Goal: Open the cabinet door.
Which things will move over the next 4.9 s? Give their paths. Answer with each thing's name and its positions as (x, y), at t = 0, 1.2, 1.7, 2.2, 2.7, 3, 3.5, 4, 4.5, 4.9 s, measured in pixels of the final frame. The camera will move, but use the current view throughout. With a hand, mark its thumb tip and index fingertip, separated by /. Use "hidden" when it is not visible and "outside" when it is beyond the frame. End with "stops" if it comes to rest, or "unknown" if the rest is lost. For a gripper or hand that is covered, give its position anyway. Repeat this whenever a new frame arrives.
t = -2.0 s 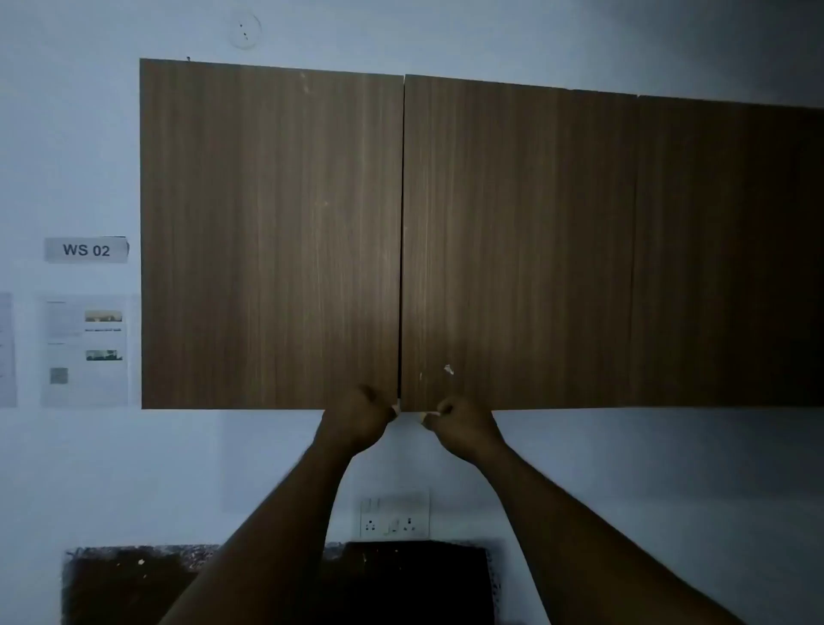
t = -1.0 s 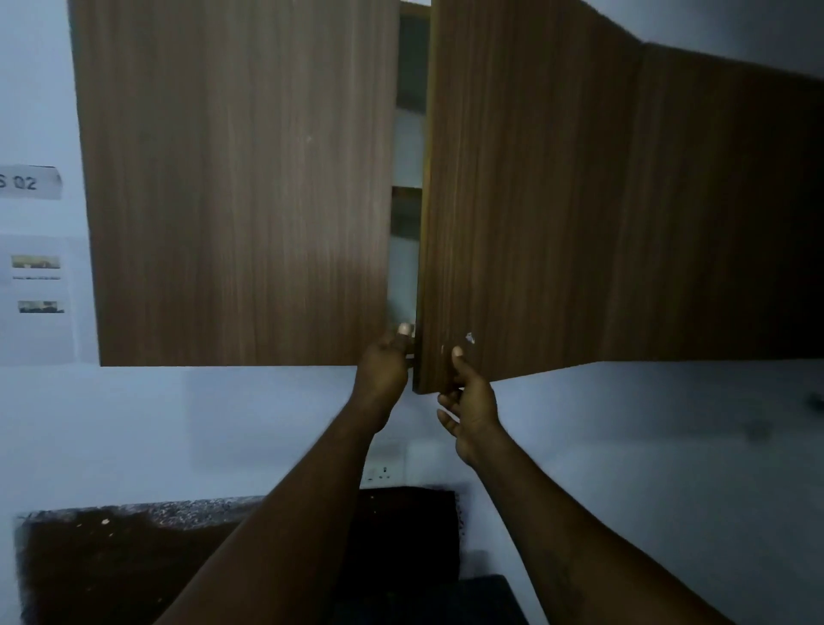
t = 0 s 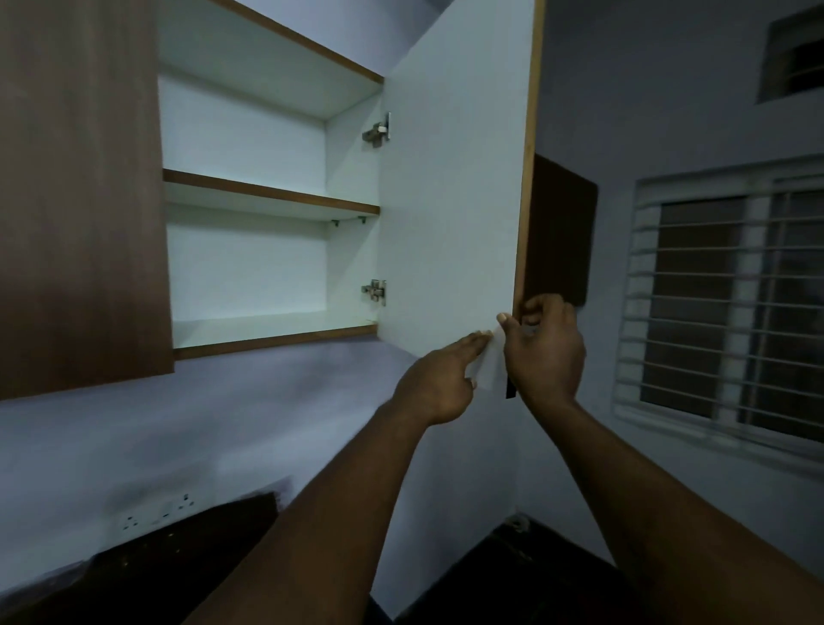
wooden cabinet door: (453, 180) (404, 355) stops
wooden cabinet door: (77, 180) (77, 180) outside outside outside outside hidden hidden hidden hidden
left hand: (474, 377)/(482, 328) (351, 350)/(352, 340) (192, 345)/(173, 355) (203, 356)/(168, 352) (71, 428)/(41, 413) outside unknown
right hand: (506, 315)/(524, 312) (399, 318)/(395, 319) (226, 360)/(223, 364) (167, 399)/(169, 394) (82, 439)/(48, 477) outside unknown

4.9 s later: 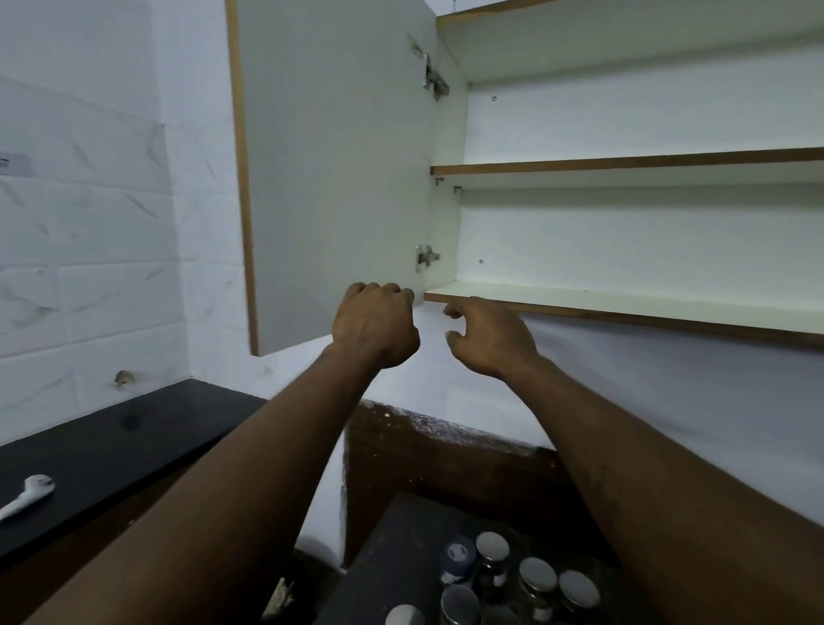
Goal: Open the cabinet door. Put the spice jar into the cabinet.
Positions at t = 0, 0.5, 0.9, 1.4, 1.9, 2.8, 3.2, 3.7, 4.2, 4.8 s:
grey-lidded jar of tan powder: hidden outside outside outside outside outside (691, 566) (784, 367) outside outside
left hand: (403, 322)/(403, 305) (582, 407)/(578, 374) (652, 448)/(645, 403) (665, 619)/(656, 588) outside outside/(651, 575) (667, 562)/(667, 515) (779, 364)/(751, 319) outside/(805, 261) outside
right hand: (448, 333)/(445, 308) (667, 412)/(670, 382) (719, 459)/(723, 423) (672, 597)/(667, 587) outside outside/(694, 619) (669, 574)/(731, 548) (787, 378)/outside outside outside

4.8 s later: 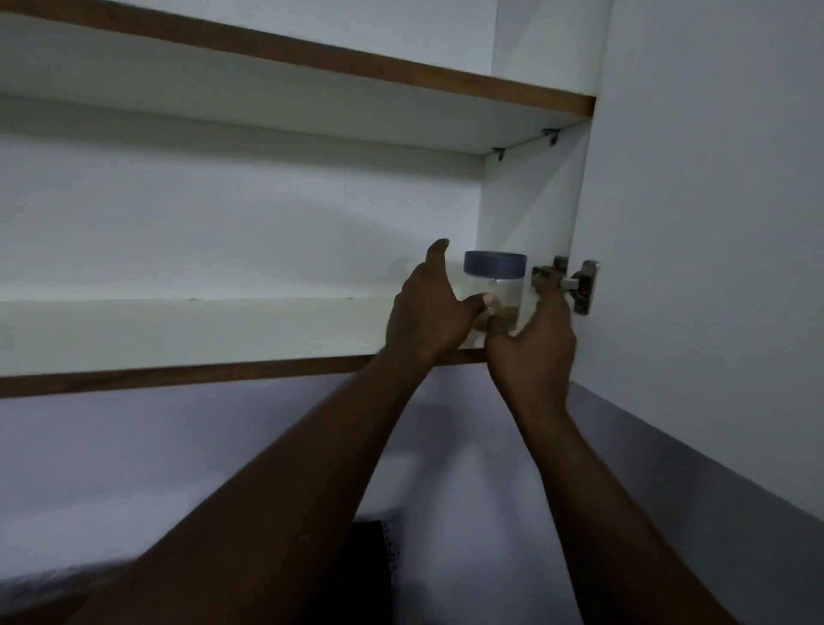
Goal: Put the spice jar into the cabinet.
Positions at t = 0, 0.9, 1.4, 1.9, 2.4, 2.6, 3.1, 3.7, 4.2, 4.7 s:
grey-lidded jar of tan powder: hidden outside outside (421, 350) (426, 288) (424, 291) (425, 285) stops
left hand: (492, 296)/(445, 239) outside outside (443, 340)/(397, 275) (457, 260)/(406, 222) (449, 276)/(399, 237) (409, 329)/(384, 272) outside outside outside
right hand: (495, 310)/(532, 280) outside outside (416, 365)/(472, 301) (430, 289)/(463, 237) (426, 306)/(456, 256) (415, 351)/(421, 318) outside outside outside

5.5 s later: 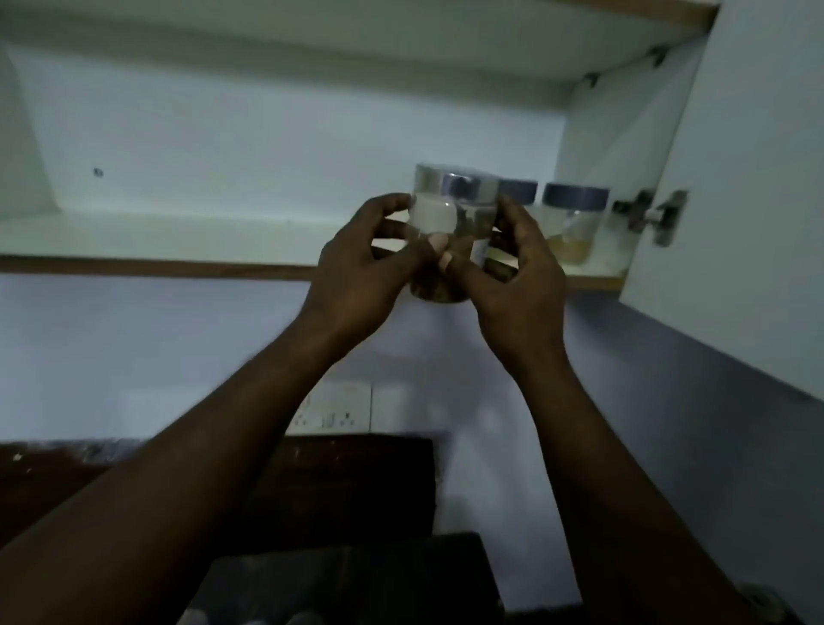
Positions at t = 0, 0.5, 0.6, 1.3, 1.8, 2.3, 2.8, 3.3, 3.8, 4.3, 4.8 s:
steel-lidded jar of brown whole spice: (449, 232) (436, 207) stops
steel-lidded jar of green spice: outside outside outside outside outside outside outside (205, 498) (300, 209) (361, 204) (365, 200)
left hand: (437, 233)/(416, 199) (447, 200)/(408, 183) (450, 202)/(408, 186) (300, 414)/(310, 414) outside outside outside (189, 523)/(167, 459) (277, 197)/(259, 186) (361, 183)/(336, 197) (321, 211)/(297, 184)
right hand: (448, 245)/(496, 196) (451, 206)/(464, 185) (450, 209)/(468, 182) (323, 431)/(317, 432) outside outside outside (174, 548)/(248, 452) (272, 237)/(341, 179) (358, 208)/(378, 204) (331, 225)/(340, 198)

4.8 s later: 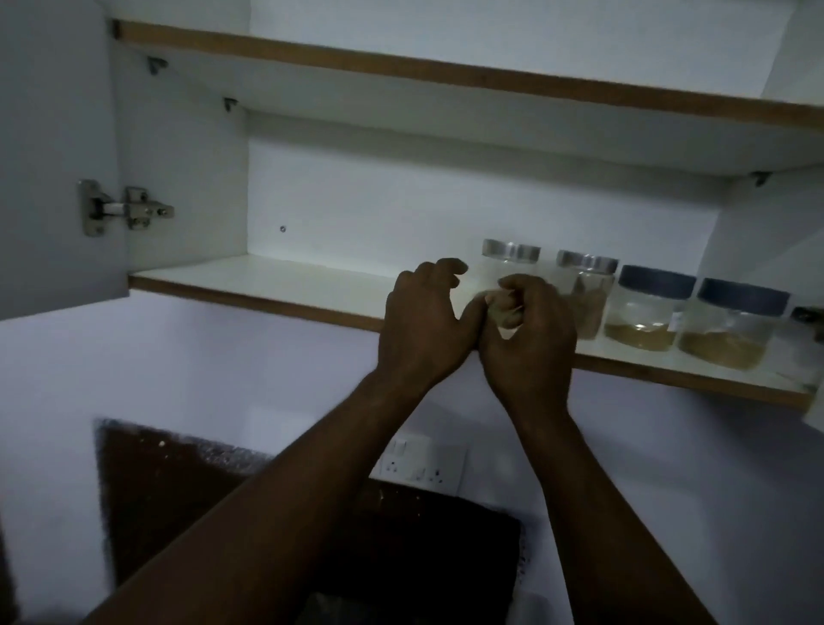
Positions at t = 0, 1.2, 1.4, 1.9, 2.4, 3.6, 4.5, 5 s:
steel-lidded jar of orange powder: hidden outside outside outside (274, 502) (420, 268) hidden hidden
left hand: (483, 295)/(462, 268) outside outside outside (291, 526)/(260, 442) (429, 261)/(386, 219) outside outside
right hand: (490, 308)/(502, 285) outside outside outside (264, 538)/(319, 459) (428, 295)/(449, 271) outside outside

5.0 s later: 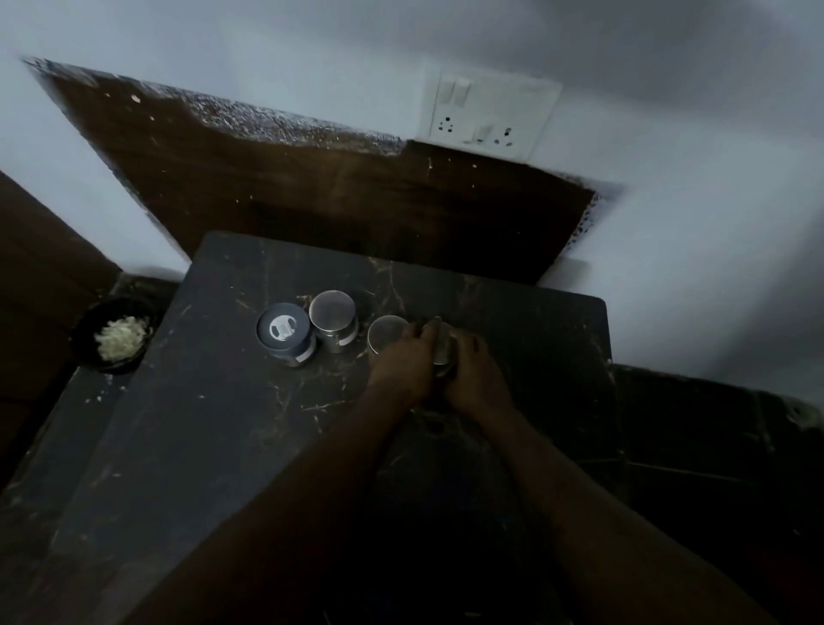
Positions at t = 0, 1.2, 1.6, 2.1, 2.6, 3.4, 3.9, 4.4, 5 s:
steel-lidded jar with a little dark spice: (440, 349) outside hidden hidden hidden hidden hidden hidden hidden
steel-lidded labelled spice jar: (388, 336) (388, 336) (388, 336) (388, 336) (388, 336) (392, 338) (384, 348) (312, 174) hidden
right hand: (429, 370)/(447, 331) outside unknown

